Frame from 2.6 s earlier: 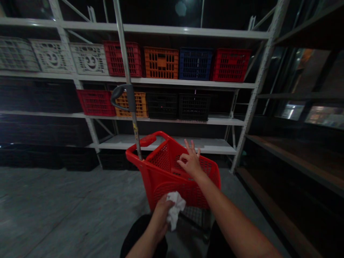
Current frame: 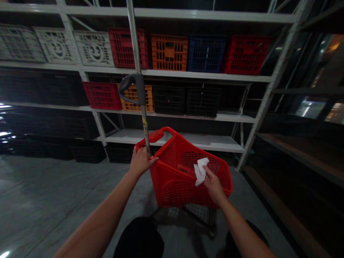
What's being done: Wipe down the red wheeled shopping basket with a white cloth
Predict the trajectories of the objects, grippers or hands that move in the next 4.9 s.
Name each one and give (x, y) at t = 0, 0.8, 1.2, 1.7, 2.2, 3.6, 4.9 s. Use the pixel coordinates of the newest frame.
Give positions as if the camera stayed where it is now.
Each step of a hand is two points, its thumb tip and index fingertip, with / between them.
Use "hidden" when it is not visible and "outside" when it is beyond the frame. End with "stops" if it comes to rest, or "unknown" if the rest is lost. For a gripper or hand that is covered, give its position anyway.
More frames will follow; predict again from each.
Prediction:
white cloth: (201, 171) (200, 173) (176, 168) (168, 165) (174, 167) (224, 180) (212, 177)
left hand: (156, 156)/(150, 150) (162, 162)/(155, 160) (161, 161)/(154, 161) (162, 161)/(156, 161) (162, 159)/(157, 159) stops
right hand: (202, 178)/(202, 166) (202, 178)/(198, 177) (178, 173)/(174, 167) (167, 169)/(164, 164) (175, 170)/(171, 166) (228, 188)/(224, 186) (217, 180)/(214, 178)

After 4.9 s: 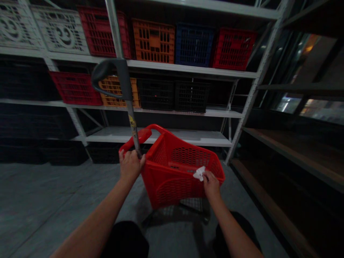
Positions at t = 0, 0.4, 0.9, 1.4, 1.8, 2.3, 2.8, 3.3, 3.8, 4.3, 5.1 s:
red wheeled shopping basket: (176, 171) (176, 170) (175, 170) (175, 169) (170, 168) (169, 168) (168, 168) (166, 168) (166, 168) (165, 168) (164, 166)
white cloth: (199, 173) (182, 172) (189, 174) (200, 179) (203, 193) (202, 194) (204, 187) (209, 174) (207, 178) (181, 203) (192, 190)
left hand: (145, 156)/(140, 156) (145, 156)/(140, 156) (143, 155)/(138, 155) (146, 154)/(132, 146) (187, 177)/(183, 180) (178, 176)/(176, 178) (174, 175)/(172, 179) (170, 176)/(170, 181) (166, 178)/(166, 183) (164, 177)/(164, 181) (190, 196)/(182, 198)
right hand: (204, 176)/(201, 174) (186, 173)/(184, 173) (194, 175)/(191, 176) (205, 181)/(202, 179) (209, 195)/(204, 193) (208, 195)/(202, 192) (209, 190)/(204, 187) (213, 176)/(208, 175) (210, 179)/(206, 178) (187, 209)/(181, 206) (197, 196)/(192, 193)

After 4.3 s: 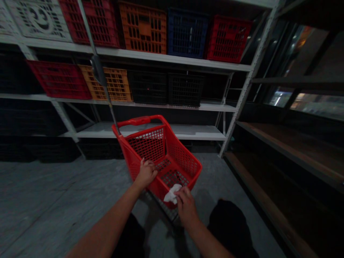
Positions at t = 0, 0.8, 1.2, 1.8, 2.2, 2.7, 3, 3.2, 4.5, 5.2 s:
red wheeled shopping basket: (158, 161) (156, 159) (154, 161) (152, 170) (152, 174) (153, 170) (153, 168) (152, 168) (156, 168) (154, 170)
white cloth: (173, 193) (184, 181) (186, 168) (175, 167) (171, 192) (165, 198) (171, 168) (167, 182) (157, 197) (157, 180)
left hand: (157, 170)/(156, 174) (182, 186)/(174, 189) (170, 192)/(162, 197) (155, 201)/(146, 206) (146, 211)/(137, 215) (152, 201)/(151, 203) (167, 199)/(163, 201) (164, 199)/(162, 202) (153, 206)/(152, 209) (142, 205)/(140, 209)
right hand: (179, 198)/(173, 196) (189, 186)/(184, 184) (191, 171)/(187, 170) (179, 167)/(174, 168) (177, 191)/(171, 192) (171, 199)/(164, 200) (176, 171)/(170, 171) (173, 183)/(167, 183) (163, 201)/(156, 204) unknown

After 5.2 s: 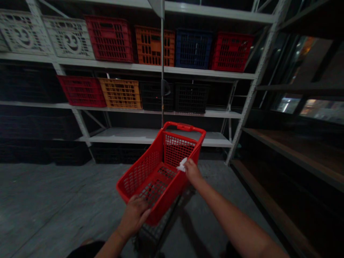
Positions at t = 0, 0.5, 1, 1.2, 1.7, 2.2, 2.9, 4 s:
white cloth: (165, 184) (165, 175) (165, 179) (180, 167) (178, 169) (210, 150) (212, 155) (214, 157)
left hand: (151, 208)/(148, 213) (159, 188)/(155, 191) (157, 192)/(154, 193) (153, 193)/(149, 196) (145, 193)/(141, 196) (138, 186)/(134, 191) (176, 170)/(171, 172) (172, 174)/(167, 177)

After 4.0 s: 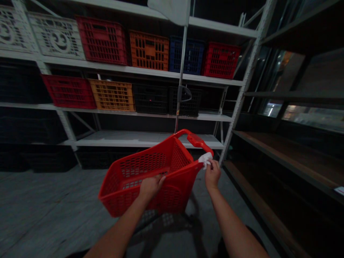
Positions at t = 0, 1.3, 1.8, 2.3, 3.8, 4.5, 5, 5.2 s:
white cloth: (205, 159) hidden (204, 150) hidden (208, 155) (191, 177) (186, 177) (190, 168)
left hand: (164, 177)/(159, 181) (164, 177)/(159, 180) (164, 180)/(158, 184) (163, 180)/(158, 183) (150, 178)/(148, 181) (181, 165)/(176, 172) (174, 167)/(169, 175) (171, 168)/(167, 176)

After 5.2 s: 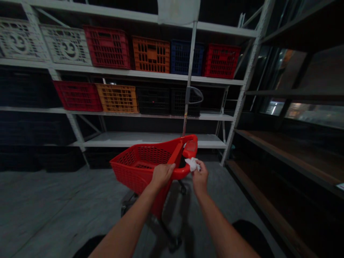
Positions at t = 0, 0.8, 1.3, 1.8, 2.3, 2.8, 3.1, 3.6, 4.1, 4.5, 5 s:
red wheeled shopping basket: (155, 172) (150, 169) (151, 168) (151, 166) (152, 166) (154, 165) (155, 164) stops
white cloth: (192, 164) (176, 164) (173, 163) (180, 147) (168, 164) (185, 146) (191, 148) (195, 149) (186, 150) (195, 146) hidden
left hand: (174, 164)/(171, 173) (181, 174)/(171, 172) (176, 174)/(166, 174) (173, 175)/(163, 174) (173, 175)/(164, 174) (170, 176)/(160, 176) (167, 179)/(158, 179) (163, 183)/(155, 181) (163, 184)/(155, 183) (169, 178)/(159, 179) (172, 171)/(164, 176)
right hand: (194, 164)/(192, 161) (176, 162)/(173, 164) (174, 160)/(169, 165) (183, 147)/(180, 149) (169, 160)/(166, 163) (187, 148)/(184, 151) (193, 148)/(189, 151) (196, 148)/(193, 150) (188, 148)/(186, 150) (195, 146)/(193, 146) unknown

